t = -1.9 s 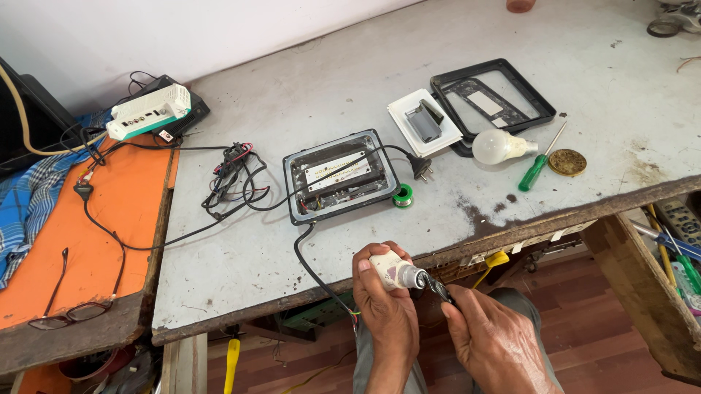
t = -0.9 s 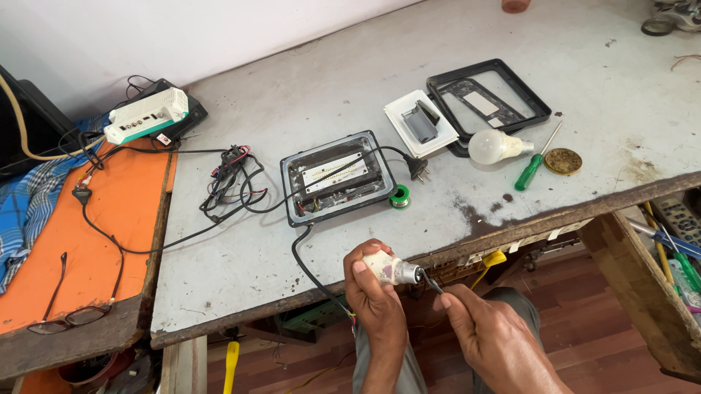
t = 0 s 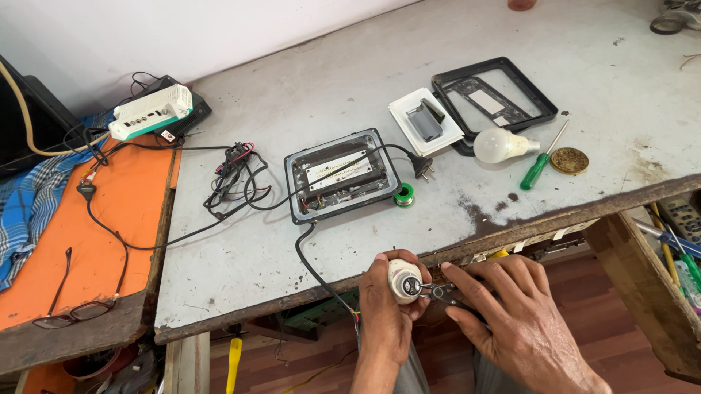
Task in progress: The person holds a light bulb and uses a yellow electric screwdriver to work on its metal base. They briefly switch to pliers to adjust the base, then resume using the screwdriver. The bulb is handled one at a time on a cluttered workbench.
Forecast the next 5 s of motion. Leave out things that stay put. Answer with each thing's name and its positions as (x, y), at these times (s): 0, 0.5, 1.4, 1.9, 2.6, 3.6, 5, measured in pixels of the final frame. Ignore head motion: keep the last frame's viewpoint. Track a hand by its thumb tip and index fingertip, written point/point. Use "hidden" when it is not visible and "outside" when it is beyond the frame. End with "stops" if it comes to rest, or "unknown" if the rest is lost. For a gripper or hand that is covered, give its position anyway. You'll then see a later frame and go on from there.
white bulb body with metal base: (404, 281) (404, 281) (407, 289) (409, 295) (411, 300) (420, 302) (411, 292)
black cutting pliers: (447, 293) (450, 290) (451, 296) (454, 299) (461, 299) (468, 294) (459, 286)
left hand: (377, 254)/(411, 262) (377, 252)/(413, 265) (385, 256)/(417, 277) (389, 262)/(421, 289) (394, 269)/(419, 296) (404, 267)/(428, 298) (398, 262)/(423, 289)
right hand: (449, 312)/(451, 264) (455, 309)/(458, 260) (457, 313)/(452, 265) (464, 316)/(452, 267) (468, 318)/(451, 269) (474, 320)/(452, 269) (457, 305)/(453, 264)

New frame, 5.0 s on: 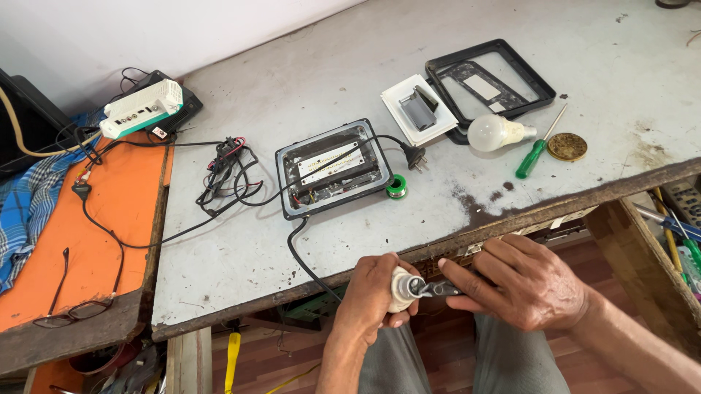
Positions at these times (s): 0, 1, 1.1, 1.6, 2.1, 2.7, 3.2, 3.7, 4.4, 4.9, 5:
white bulb body with metal base: (405, 287) (339, 295) (300, 306) (167, 374) (254, 314) (387, 225) (390, 222) stops
black cutting pliers: (445, 289) (447, 203) (459, 185) stops
yellow soldering iron: (234, 341) (234, 341) (234, 341) (252, 311) (506, 300) (625, 121) (630, 140) (540, 313) (518, 298) (514, 295) (513, 292)
left hand: (392, 257)/(418, 284) (306, 271)/(333, 259) (258, 294)/(281, 278) (174, 339)/(191, 327) (248, 286)/(261, 279) (365, 198)/(381, 208) (370, 196)/(382, 206) (370, 199)/(382, 208) (375, 200)/(385, 208) stops
right hand: (450, 301)/(446, 260) (461, 218)/(468, 191) (439, 242)/(448, 248) (293, 329)/(267, 303) (549, 242)/(563, 228) (670, 144)/(666, 153) (677, 170)/(677, 182) (600, 316)/(579, 310) (555, 329)/(541, 310) (541, 317)/(539, 304) (544, 311)/(544, 301)

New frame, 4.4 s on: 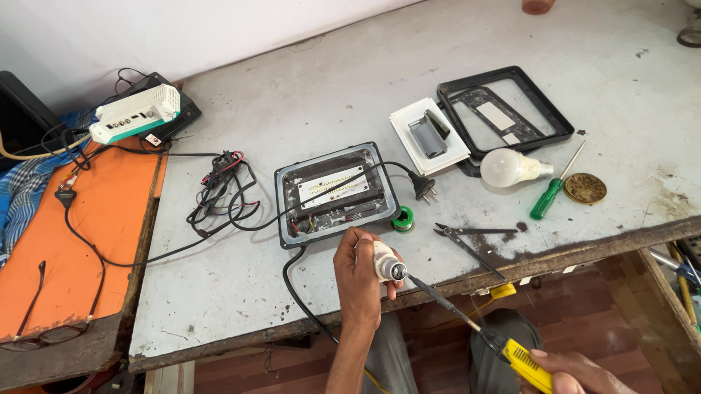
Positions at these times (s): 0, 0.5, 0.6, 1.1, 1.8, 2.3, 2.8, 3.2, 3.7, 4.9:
right hand: (552, 381)/(537, 357) (538, 369)/(536, 354) (541, 364)/(542, 352) (547, 362)/(547, 351) (543, 363)/(548, 352) (542, 361)/(546, 355) (551, 361)/(552, 361) (555, 352)/(533, 357) (546, 367)/(536, 350) (541, 364)/(545, 353)

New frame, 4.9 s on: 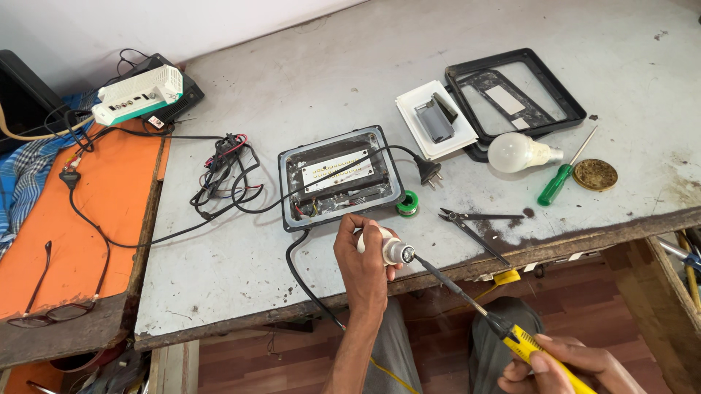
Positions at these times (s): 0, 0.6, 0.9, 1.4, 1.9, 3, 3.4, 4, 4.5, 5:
right hand: (544, 354)/(549, 342) (548, 341)/(541, 341) (537, 343)/(540, 336) (536, 346)/(538, 340) (545, 343)/(542, 337) (552, 345)/(547, 343) (548, 345)/(545, 343) stops

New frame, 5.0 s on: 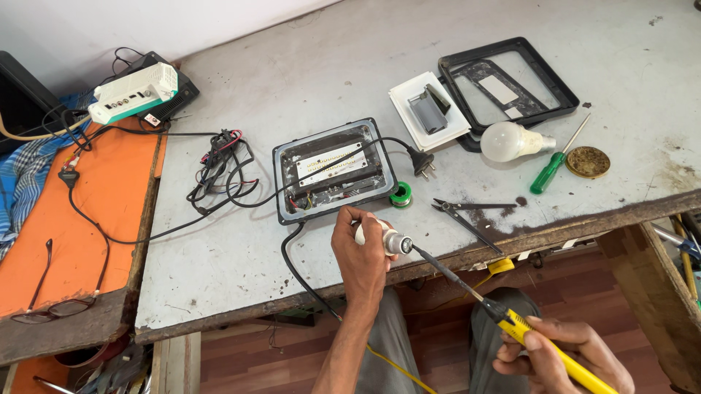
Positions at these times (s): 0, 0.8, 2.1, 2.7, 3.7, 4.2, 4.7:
right hand: (539, 331)/(533, 325) (540, 327)/(533, 321) (538, 341)/(536, 334) (538, 340)/(535, 335) (540, 338)/(534, 333) (538, 341)/(534, 330) (532, 345)/(531, 340)

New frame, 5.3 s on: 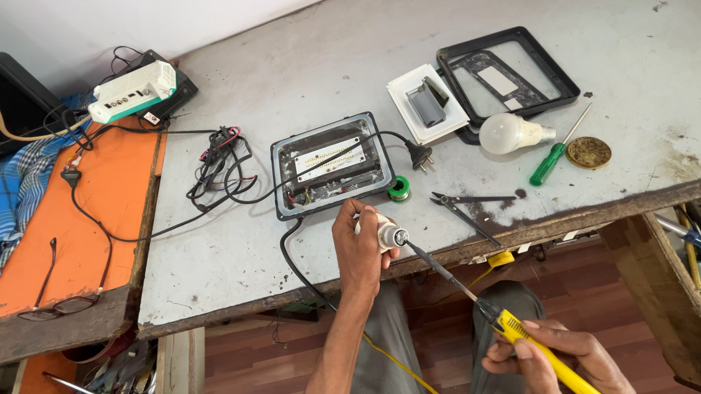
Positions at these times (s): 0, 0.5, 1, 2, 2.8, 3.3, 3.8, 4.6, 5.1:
yellow soldering iron: (509, 324) (509, 322) (508, 327) (514, 320) (505, 327) (502, 331) (504, 328) (500, 331) (497, 334)
right hand: (530, 341)/(531, 333) (530, 338)/(532, 328) (529, 338)/(532, 331) (538, 329)/(536, 321) (524, 346)/(530, 335) (525, 345)/(530, 338) (523, 339)/(528, 330) (517, 347)/(526, 333) (511, 350)/(518, 330)

